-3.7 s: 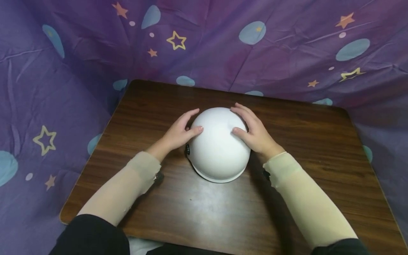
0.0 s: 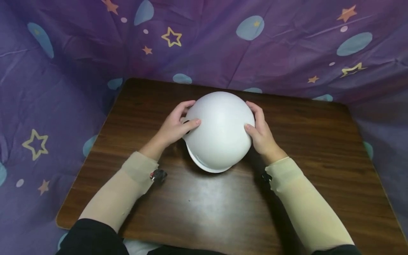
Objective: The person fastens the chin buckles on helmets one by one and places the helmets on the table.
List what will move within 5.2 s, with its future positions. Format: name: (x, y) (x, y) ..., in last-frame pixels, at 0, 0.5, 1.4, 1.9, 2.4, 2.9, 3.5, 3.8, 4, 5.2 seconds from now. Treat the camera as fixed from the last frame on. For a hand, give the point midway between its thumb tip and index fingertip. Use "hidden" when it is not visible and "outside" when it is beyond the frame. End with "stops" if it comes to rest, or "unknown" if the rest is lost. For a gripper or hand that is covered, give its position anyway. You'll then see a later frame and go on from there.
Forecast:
white helmet: (219, 132) (220, 129) (226, 129) (227, 129) (229, 130) (231, 127) (231, 125) (228, 124) stops
left hand: (203, 112) (205, 110) (213, 110) (221, 110) (221, 122) (231, 122) (246, 130) (251, 131) (253, 131) (260, 138)
right hand: (251, 114) (252, 112) (256, 109) (230, 111) (234, 112) (244, 106) (246, 99) (249, 101) (249, 102) (254, 108)

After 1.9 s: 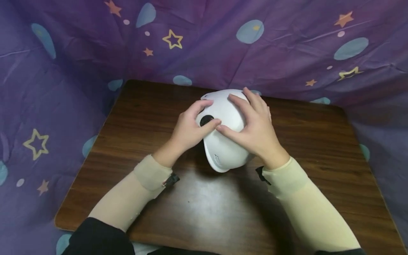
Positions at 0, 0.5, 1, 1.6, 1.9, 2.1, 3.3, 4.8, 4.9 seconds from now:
left hand: (221, 111) (221, 123) (231, 123) (246, 132) (250, 132) (253, 132) (260, 139) (259, 146) (260, 147)
right hand: (230, 113) (234, 114) (245, 107) (246, 100) (249, 103) (249, 103) (253, 110) (256, 121) (256, 121)

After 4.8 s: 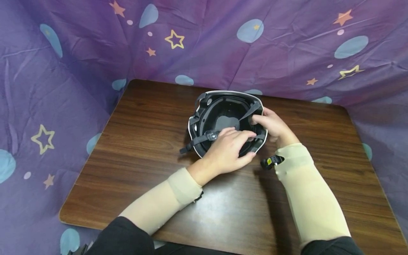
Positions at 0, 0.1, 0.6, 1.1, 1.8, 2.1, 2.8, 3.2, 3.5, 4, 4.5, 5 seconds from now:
left hand: (259, 144) (260, 145) (249, 132) unknown
right hand: (256, 119) (257, 119) (257, 113) (258, 113) (258, 103) (232, 109) (202, 146) (224, 127) (248, 114) (244, 114) (242, 117) (242, 119)

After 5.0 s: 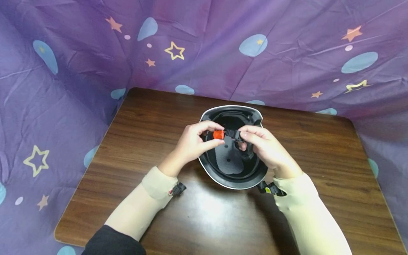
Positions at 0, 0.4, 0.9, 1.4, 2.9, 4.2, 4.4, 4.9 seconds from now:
left hand: (229, 135) (230, 136) (231, 133) (227, 128) (221, 131) (225, 133) (223, 132) (207, 117)
right hand: (244, 137) (242, 139) (238, 136) (237, 135) (231, 136) (233, 150) stops

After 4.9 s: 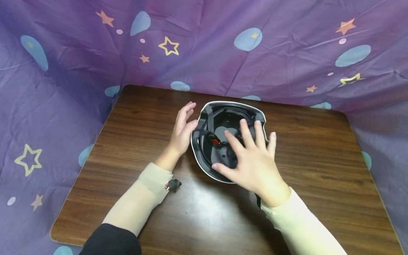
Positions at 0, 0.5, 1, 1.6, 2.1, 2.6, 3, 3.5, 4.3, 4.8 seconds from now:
white helmet: (229, 141) (230, 139) (228, 139) (228, 137) (227, 137) (228, 138) (229, 136) (223, 134) (213, 135) (213, 135)
left hand: (203, 113) (205, 121) (201, 121) (205, 123) (207, 122) (207, 122) (207, 123) (201, 121) (195, 121) (198, 119)
right hand: (228, 145) (251, 132) (251, 130) (251, 129) (248, 130) (225, 141) (212, 140) (216, 133) (229, 130) (234, 130)

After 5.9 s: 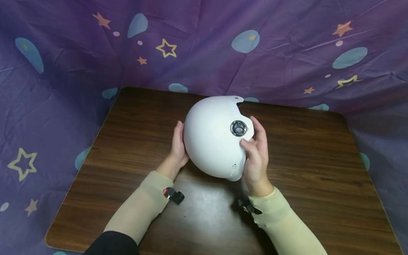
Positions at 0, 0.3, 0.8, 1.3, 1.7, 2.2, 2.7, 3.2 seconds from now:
white helmet: (217, 138) (220, 138) (222, 137) (221, 137) (223, 139) (224, 143) (223, 147) (222, 149)
left hand: (193, 121) (196, 123) (197, 117) (198, 115) (201, 118) (206, 121) (210, 124) (213, 127)
right hand: (251, 128) (257, 128) (260, 133) (259, 131) (259, 135) (260, 140) (259, 143) (257, 143)

